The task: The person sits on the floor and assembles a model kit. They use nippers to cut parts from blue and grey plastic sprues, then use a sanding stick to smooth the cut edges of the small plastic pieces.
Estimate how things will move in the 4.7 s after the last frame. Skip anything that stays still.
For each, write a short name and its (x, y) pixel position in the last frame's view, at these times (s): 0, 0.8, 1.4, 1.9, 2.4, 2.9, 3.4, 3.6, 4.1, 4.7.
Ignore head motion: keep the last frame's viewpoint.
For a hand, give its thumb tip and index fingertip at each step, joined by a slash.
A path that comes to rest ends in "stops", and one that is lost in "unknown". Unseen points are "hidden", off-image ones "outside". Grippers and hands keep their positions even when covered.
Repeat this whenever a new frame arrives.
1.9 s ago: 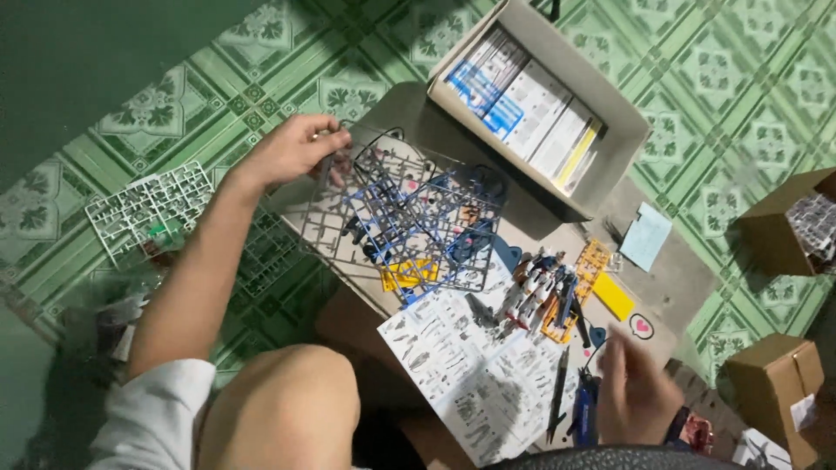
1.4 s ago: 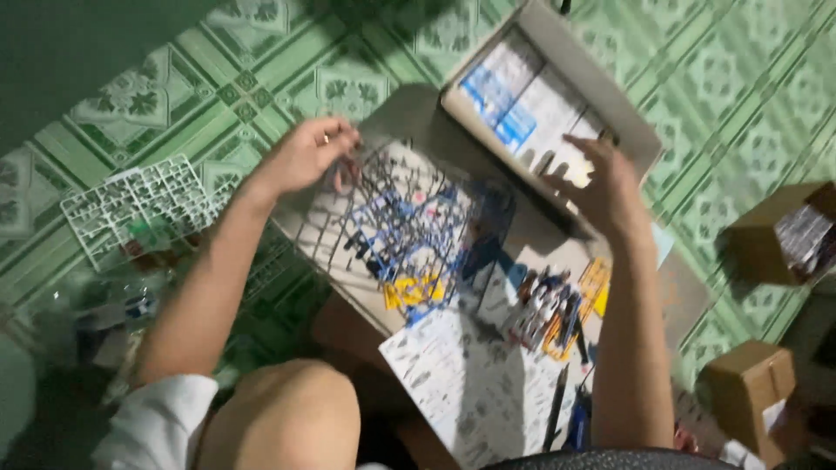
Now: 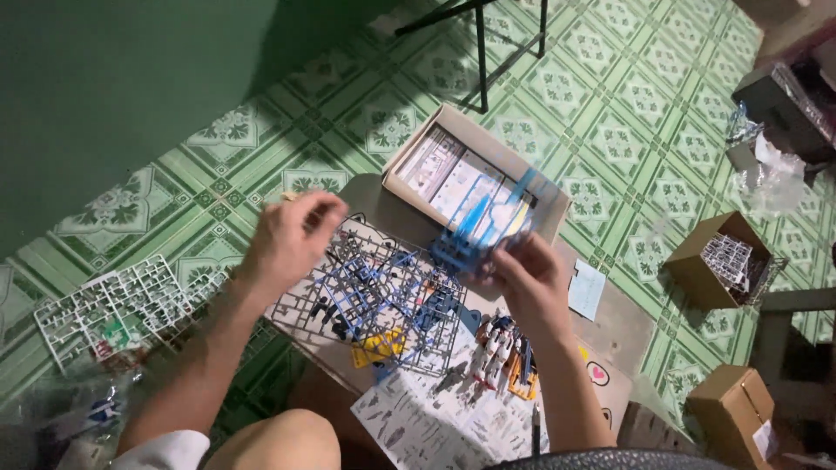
translucent blue sprue: (494, 222) (502, 320) (515, 372) (502, 376) (502, 393) (505, 371) (467, 303) (462, 300) (463, 306) (461, 321)
small dark grey model part: (451, 376) (451, 376) (451, 376) (451, 376) (451, 376) (451, 376) (451, 376) (451, 376) (466, 374) (517, 412)
left hand: (342, 209)/(343, 209) (451, 347)/(445, 345) (482, 410)/(483, 404) (472, 406)/(474, 390) (470, 394)/(473, 392) (474, 402)/(479, 386) (459, 342)/(459, 324) (452, 336)/(453, 316) (451, 328)/(457, 309) (449, 344)/(450, 333)
right hand: (500, 254)/(498, 247) (494, 362)/(495, 332) (547, 459)/(556, 439) (544, 444)/(565, 434) (554, 438)/(557, 431) (555, 440)/(555, 432) (555, 448)/(555, 439) (556, 450)/(558, 441) (482, 399)/(473, 362) (519, 429)/(520, 406)

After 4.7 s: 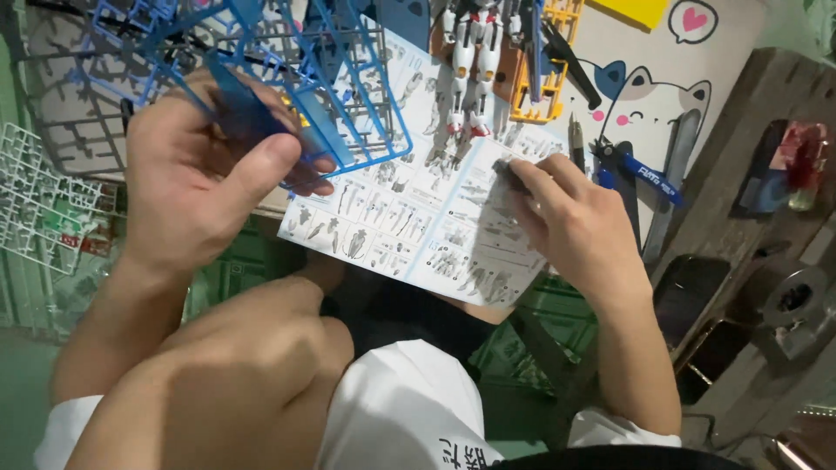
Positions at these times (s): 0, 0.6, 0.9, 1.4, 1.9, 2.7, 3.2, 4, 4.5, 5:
translucent blue sprue: (298, 85) (268, 80) (254, 84) (270, 99) (341, 141) (362, 137) stops
blue-handled nippers: (619, 167) (621, 150) (608, 167) (608, 176) (601, 189) (611, 155) (603, 164) (599, 157) (610, 160) (610, 162)
left hand: (292, 149)/(287, 122) (260, 131)/(254, 107) (270, 135)/(257, 114) (282, 148)/(276, 120) (304, 161)/(321, 151) outside outside outside outside outside
right hand: (522, 196)/(516, 163) (589, 172)/(599, 147) (595, 172)/(604, 140) (598, 170)/(604, 143) (592, 186)/(599, 159) (600, 175)/(617, 134) (595, 177)/(612, 139) (594, 174)/(606, 132) (599, 176)/(614, 135) (601, 174)/(617, 135)

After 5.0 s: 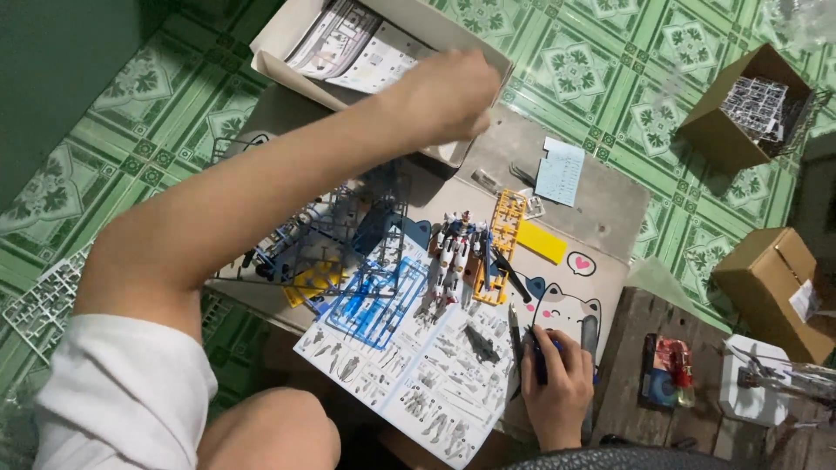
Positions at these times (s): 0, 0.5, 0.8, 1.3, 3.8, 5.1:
white rounded sprue: hidden (424, 133) (382, 200) (349, 228) (292, 200) (373, 188)
blue-handled nippers: (541, 355) (541, 359) (538, 359) (543, 358) (490, 348) (578, 315)
left hand: (469, 112)/(458, 109) (368, 90)/(378, 86) (345, 168)/(352, 166) (313, 179)/(319, 181) (342, 237)/(342, 234) (355, 317)/(363, 232)
right hand: (530, 354)/(536, 329) (532, 359)/(537, 331) (534, 358)/(539, 333) (541, 357)/(544, 332) (505, 353)/(510, 332) (521, 308)/(530, 290)

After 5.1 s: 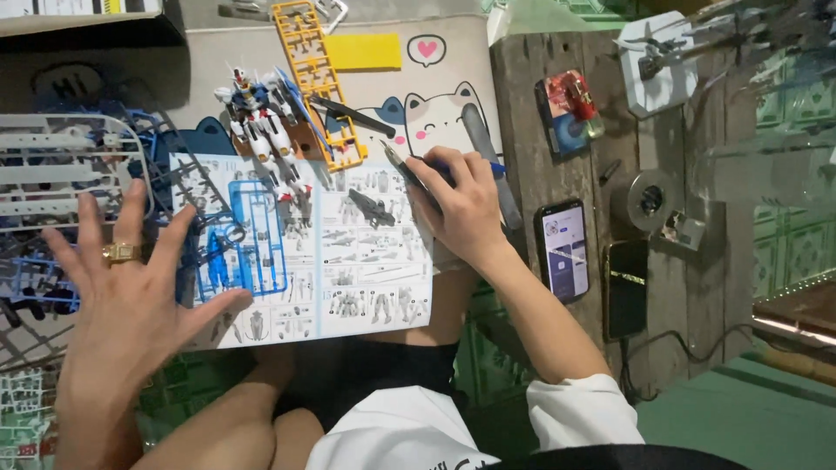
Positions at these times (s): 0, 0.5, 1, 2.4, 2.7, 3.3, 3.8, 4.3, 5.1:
translucent blue sprue: (246, 243) (246, 243) (246, 243) (246, 243) (246, 243) (212, 239) (235, 245) (208, 252) (229, 276)
blue-handled nippers: (464, 167) (441, 189) (441, 189) (441, 189) (441, 189) (441, 189) (441, 189) (441, 189) (417, 243)
small dark grey model part: (372, 209) (372, 209) (372, 209) (372, 209) (372, 209) (372, 209) (372, 209) (391, 241) (390, 245)
left hand: (244, 307)/(185, 209) (243, 304)/(187, 207) (242, 306)/(184, 209) (252, 304)/(197, 213) (253, 303)/(199, 210) (200, 260)/(156, 237) (193, 265)/(185, 241) (158, 266)/(150, 240) (163, 299)/(191, 267)
right hand: (415, 185)/(411, 160) (562, 231)/(549, 203) (574, 250)/(562, 218) (541, 264)/(577, 222) (548, 265)/(582, 223) (472, 300)/(473, 284) (445, 268)/(451, 235) (394, 291)/(408, 248) (447, 256)/(462, 223)

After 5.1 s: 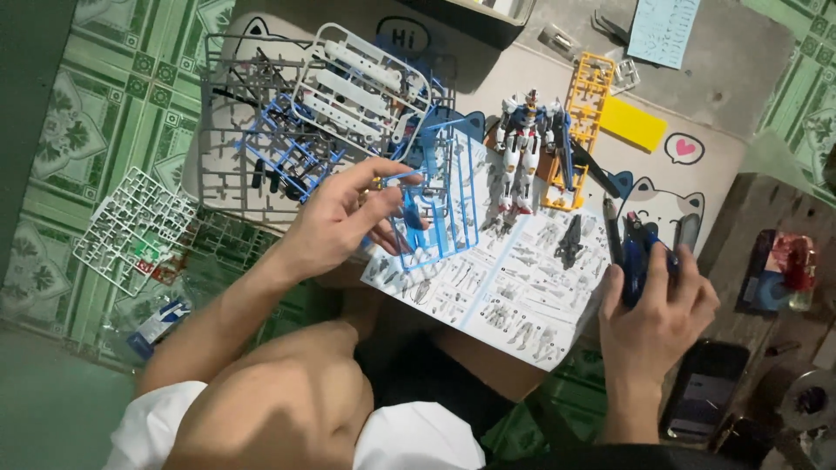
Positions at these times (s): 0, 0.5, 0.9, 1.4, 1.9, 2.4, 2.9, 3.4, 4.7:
translucent blue sprue: (435, 202) (440, 212) (442, 215) (444, 218) (446, 227) (446, 227) (451, 232) (450, 247) (402, 226)
blue-handled nippers: (639, 255) (639, 247) (639, 244) (673, 246) (648, 278) (595, 263) (594, 253) (594, 254) (677, 239)
black sanding stick: hidden hidden (645, 261) (659, 255) (688, 197) stops
left hand: (395, 200)/(413, 180) (394, 207)/(415, 188) (399, 208)/(417, 190) (399, 217)/(419, 196) (403, 229)/(425, 209) (402, 227)/(423, 205) (406, 226)/(428, 210) (409, 230)/(430, 219) (370, 178)/(389, 182)
right hand: (617, 272)/(655, 249) (634, 270)/(669, 243) (629, 271)/(668, 242) (659, 273)/(700, 247) (657, 310)/(644, 268) (615, 293)/(577, 256) (610, 286)/(575, 255) (611, 282)/(574, 252) (719, 267)/(640, 224)

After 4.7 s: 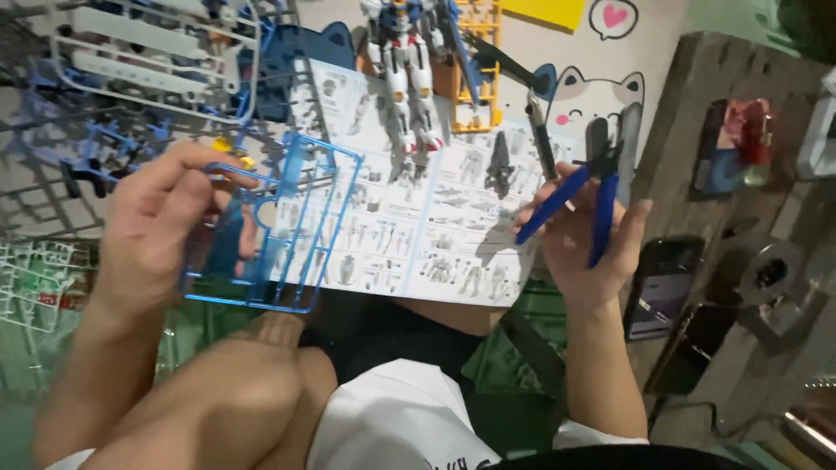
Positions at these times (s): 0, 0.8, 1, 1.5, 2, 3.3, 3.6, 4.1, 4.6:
translucent blue sprue: (274, 228) (296, 217) (303, 215) (311, 217) (315, 217) (347, 237) (344, 234) (344, 239) (314, 244)
blue-handled nippers: (588, 189) (595, 179) (586, 179) (589, 173) (586, 167) (578, 203) (574, 201) (575, 210) (563, 201)
left hand: (203, 178)/(242, 176) (228, 172)/(260, 166) (236, 168)/(266, 164) (248, 173)/(274, 163) (253, 170)/(285, 170) (301, 203)/(324, 193) (295, 200)/(320, 191) (295, 210)/(319, 196) (273, 215)/(307, 194)
right hand: (647, 202)/(560, 166) (633, 188)/(572, 150) (630, 189)/(566, 152) (631, 180)/(566, 149) (622, 172)/(565, 137) (613, 211)/(563, 171) (611, 211)/(562, 172) (611, 221)/(560, 183) (603, 213)/(555, 174)

